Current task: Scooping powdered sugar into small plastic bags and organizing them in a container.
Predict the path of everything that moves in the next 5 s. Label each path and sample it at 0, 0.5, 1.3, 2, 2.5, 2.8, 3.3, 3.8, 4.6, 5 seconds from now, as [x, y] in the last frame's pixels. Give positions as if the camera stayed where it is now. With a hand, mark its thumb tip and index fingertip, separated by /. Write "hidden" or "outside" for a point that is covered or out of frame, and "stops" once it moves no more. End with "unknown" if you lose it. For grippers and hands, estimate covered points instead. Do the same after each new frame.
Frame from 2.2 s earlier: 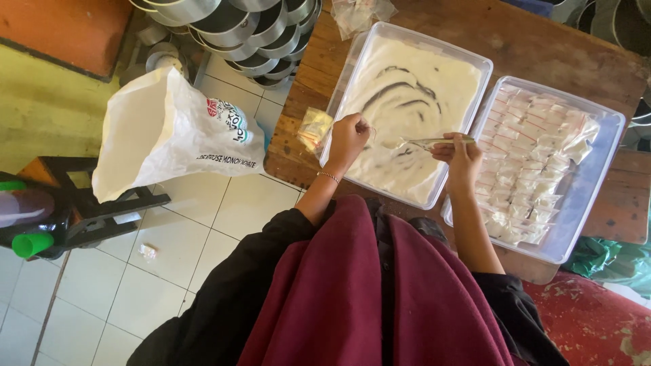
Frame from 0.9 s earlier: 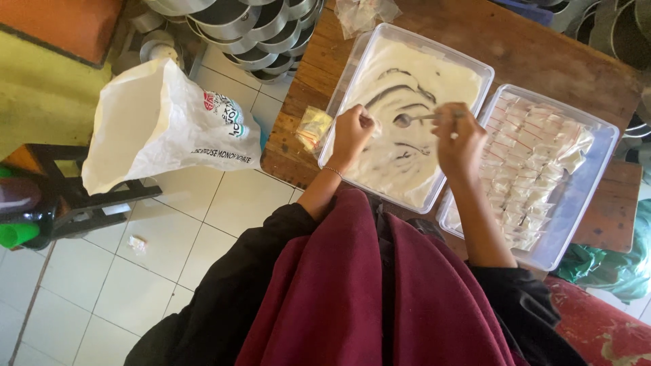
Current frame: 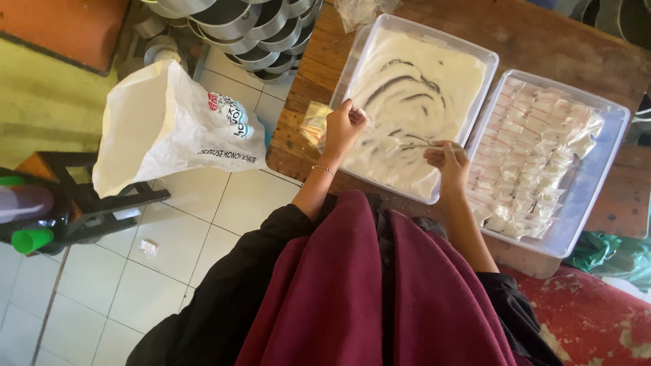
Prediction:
metal spoon: [419, 145] [438, 141] [420, 134] [421, 169] [414, 173] stops
small clear zip bag: [362, 117] [382, 135] [392, 134] [384, 129] [398, 135] [404, 138] [403, 139] [404, 146] [451, 162] [495, 172]
left hand: [366, 116]/[358, 115] [386, 133]/[380, 130] [395, 133]/[392, 128] [385, 126]/[380, 121] [395, 127]/[391, 127] [399, 133]/[398, 128] [400, 128]/[401, 125] [406, 135]/[405, 136] [444, 153]/[448, 151] [479, 171]/[481, 163]
right hand: [449, 142]/[438, 143] [478, 140]/[466, 140] [417, 132]/[419, 132] [403, 193]/[406, 182] [400, 143]/[404, 140] [416, 131]/[415, 132] [416, 133]/[413, 133] [417, 139]/[415, 142] [447, 167]/[457, 164] [499, 175]/[508, 174]

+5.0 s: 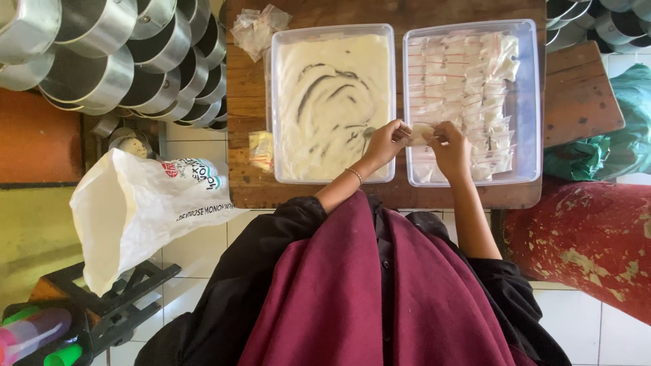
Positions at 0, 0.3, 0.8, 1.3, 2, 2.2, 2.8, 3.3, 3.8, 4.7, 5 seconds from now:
small clear zip bag: [422, 134] [440, 131] [445, 89] [439, 58] [432, 48] [432, 48] hidden hidden hidden hidden hidden
small clear zip bag: hidden hidden hidden hidden hidden hidden hidden [247, 187] [249, 189] [266, 160] [297, 153]
yellow packet of zip bags: [261, 149] [261, 149] [261, 149] [261, 149] [261, 149] [261, 149] [269, 150] [269, 164] [272, 167] [267, 155] [267, 155]
left hand: [409, 139]/[408, 131] [425, 134]/[423, 128] [438, 104]/[433, 82] [438, 81]/[436, 54] [430, 88]/[428, 63] [424, 89]/[414, 64] [255, 160]/[245, 155] [252, 194]/[249, 183] [253, 194]/[251, 185] [274, 157]/[273, 154] [301, 148]/[301, 149]
right hand: [426, 136]/[434, 132] [447, 132]/[454, 127] [450, 84]/[454, 81] [440, 56]/[441, 53] [445, 60]/[448, 44] [437, 51]/[439, 39] [263, 157]/[255, 153] [255, 177]/[244, 162] [249, 166]/[247, 167] [264, 164]/[262, 157] [297, 158]/[295, 150]

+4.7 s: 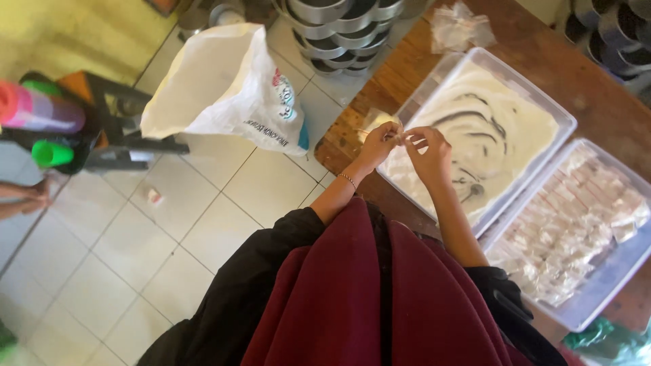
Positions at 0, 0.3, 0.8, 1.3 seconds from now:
small clear zip bag: [401, 136] [439, 153] [477, 172] [480, 183]
left hand: [401, 137]/[402, 134] [441, 151]/[437, 151] [471, 174]/[466, 170] [480, 186]/[481, 179]
right hand: [406, 141]/[410, 134] [443, 159]/[446, 152] [481, 177]/[484, 179] [478, 188]/[480, 188]

